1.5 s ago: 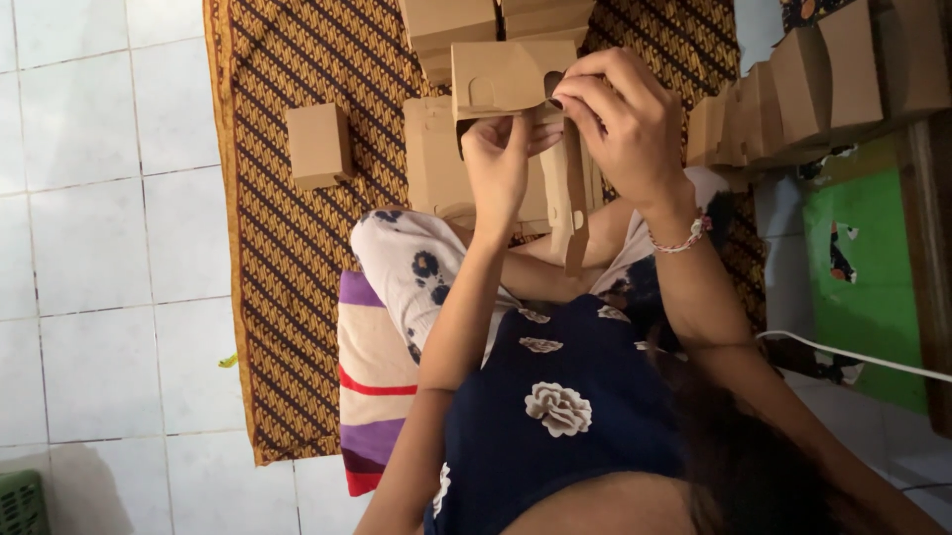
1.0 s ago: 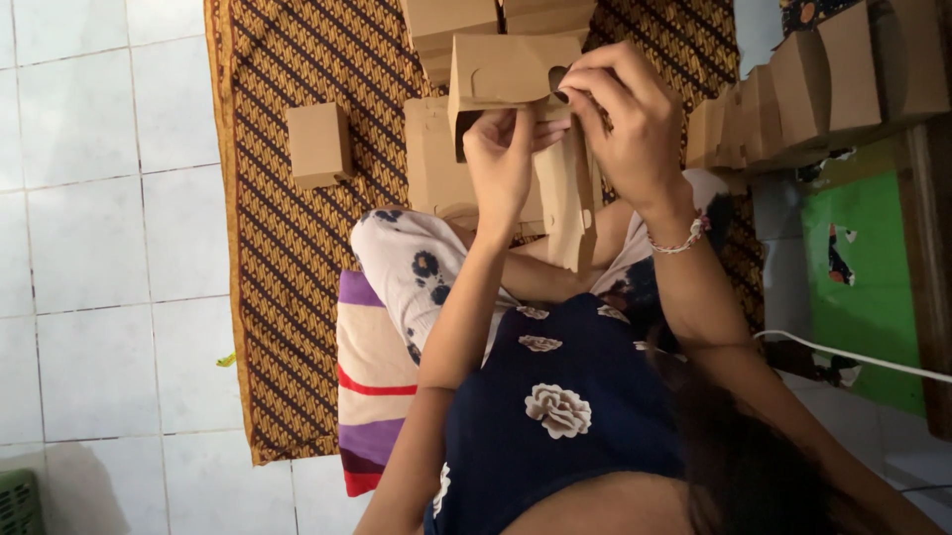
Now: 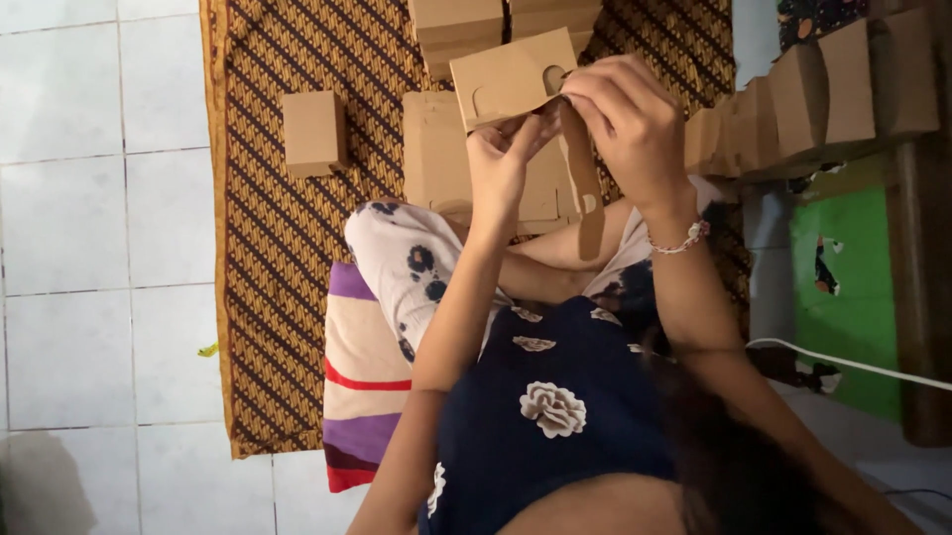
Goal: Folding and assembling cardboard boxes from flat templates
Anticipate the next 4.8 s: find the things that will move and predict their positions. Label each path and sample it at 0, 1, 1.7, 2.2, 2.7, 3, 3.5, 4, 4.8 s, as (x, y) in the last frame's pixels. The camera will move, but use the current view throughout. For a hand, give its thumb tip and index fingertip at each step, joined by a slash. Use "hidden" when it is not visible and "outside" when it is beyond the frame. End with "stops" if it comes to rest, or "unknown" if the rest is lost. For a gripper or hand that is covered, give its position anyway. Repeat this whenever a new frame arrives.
brown cardboard box with scalloped lid: (524, 92) (502, 94) (472, 87) (467, 89) (493, 113) (530, 129) (560, 126) (539, 132) (513, 138)
left hand: (534, 120)/(546, 112) (513, 107)/(528, 103) (483, 99)/(478, 79) (475, 103)/(476, 83) (476, 108)/(482, 89) (518, 123)/(527, 110) (580, 156)/(590, 168) (596, 152)/(617, 164) (561, 124)/(576, 127)
right hand: (571, 90)/(567, 89) (576, 109)/(551, 98) (568, 130)/(573, 106) (569, 140)/(579, 138) (581, 111)/(583, 112) (592, 98)/(593, 105) (608, 85)/(614, 89) (600, 84)/(609, 89) (577, 85)/(600, 76)

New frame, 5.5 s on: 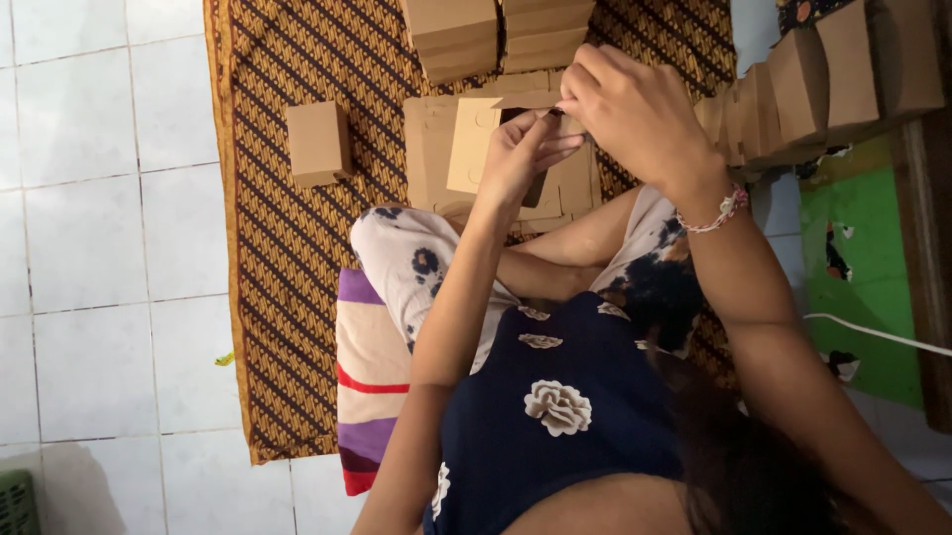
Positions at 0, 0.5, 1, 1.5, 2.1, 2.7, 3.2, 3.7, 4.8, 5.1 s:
brown cardboard box with scalloped lid: (503, 141) (496, 133) (492, 130) (490, 129) (488, 130) (489, 125) (486, 130) (483, 133) (472, 125) (478, 111)
left hand: (549, 118)/(561, 128) (546, 116)/(560, 115) (543, 114)/(557, 114) (538, 116)/(552, 118) (539, 114)/(551, 109) (540, 111)/(550, 118) (543, 113)/(555, 118) (541, 115)/(552, 109) (543, 115)/(536, 98) (536, 108)/(534, 91)
right hand: (568, 93)/(588, 87) (568, 89)/(586, 87) (563, 89)/(584, 85) (569, 87)/(579, 84) (580, 85)/(581, 80) (586, 75)/(586, 77) (584, 68)/(586, 63) (584, 71)/(584, 73) (550, 68)/(556, 64) (564, 78)/(576, 73)

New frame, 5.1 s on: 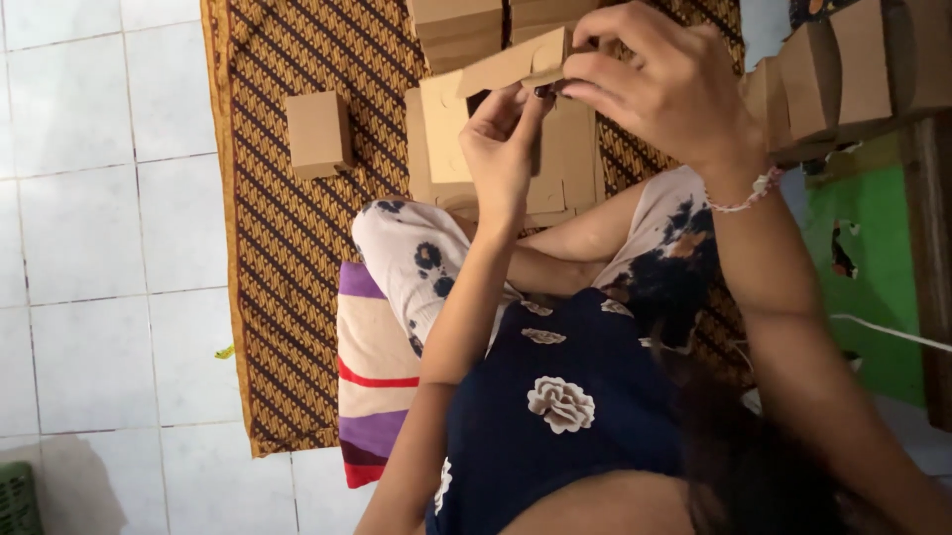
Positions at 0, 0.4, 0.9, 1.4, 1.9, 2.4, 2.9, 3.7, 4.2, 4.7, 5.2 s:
brown cardboard box with scalloped lid: (479, 104) (472, 105) (457, 110) (455, 108) (441, 117) (452, 113) (445, 121) (489, 90) (513, 120) (520, 127) (583, 118)
left hand: (538, 100)/(537, 82) (541, 97)/(539, 86) (542, 97)/(539, 80) (543, 99)/(536, 81) (536, 101)/(519, 84) (535, 104)/(523, 82) (517, 89)/(528, 93) (413, 92)/(422, 75) (416, 100)/(425, 88) (411, 109)/(434, 102) (545, 106)/(567, 104)
right hand: (568, 69)/(580, 64) (566, 47)/(576, 58) (563, 44)/(576, 56) (562, 42)/(562, 58) (552, 58)/(562, 53) (566, 50)/(557, 56) (539, 86)/(538, 88) (667, 74)/(698, 37) (615, 91)/(631, 57) (619, 83)/(632, 62) (621, 72)/(623, 63)

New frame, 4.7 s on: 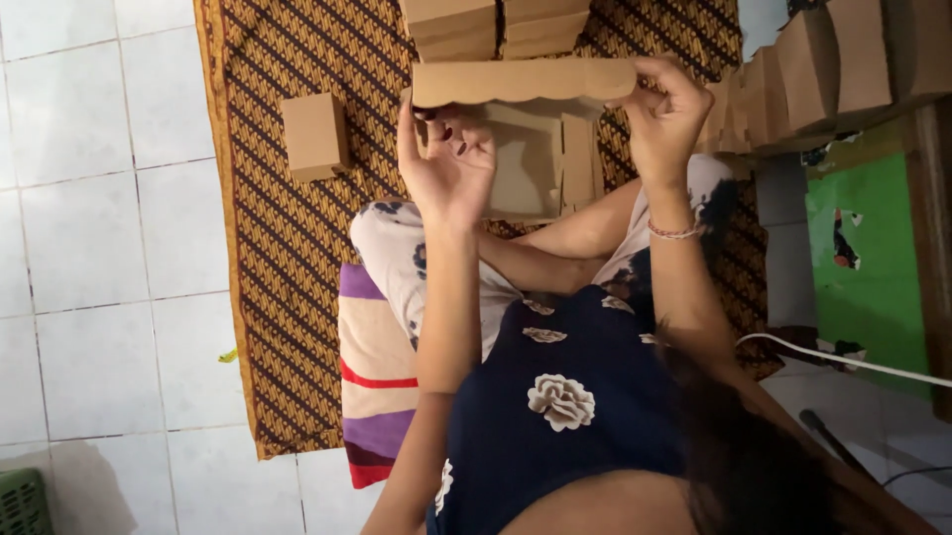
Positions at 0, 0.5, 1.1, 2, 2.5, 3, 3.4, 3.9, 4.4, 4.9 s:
brown cardboard box with scalloped lid: (513, 128) (576, 118) (553, 133) (549, 112) (547, 118) (549, 123) (544, 114) (531, 115) (515, 117) (514, 98)
left hand: (404, 111)/(426, 104) (538, 106)/(561, 104) (556, 107)/(554, 119) (568, 118)/(561, 92) (569, 126)/(567, 95) (576, 121)/(568, 95) (568, 119)/(558, 90) (564, 115)/(557, 87) (570, 122)/(558, 88) (561, 125)/(552, 87)
right hand: (612, 83)/(625, 61) (613, 72)/(615, 64) (608, 80)/(611, 68) (605, 91)/(611, 88) (607, 91)/(611, 88) (598, 95)/(604, 86) (590, 102)/(596, 91) (596, 101)/(598, 89) (586, 101)/(586, 95) (559, 113)/(578, 98)

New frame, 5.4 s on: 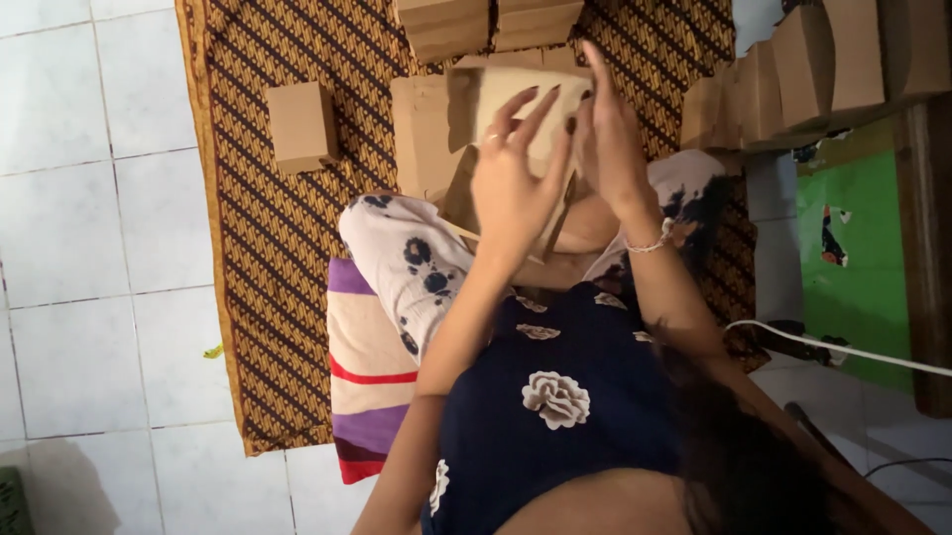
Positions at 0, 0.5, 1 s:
brown cardboard box with scalloped lid: (513, 149) (532, 106) (512, 124)
left hand: (564, 128)/(550, 91) (394, 170)/(367, 136) (442, 204)/(461, 187)
right hand: (575, 103)/(588, 42) (645, 75)/(652, 24) (613, 105)/(616, 54)

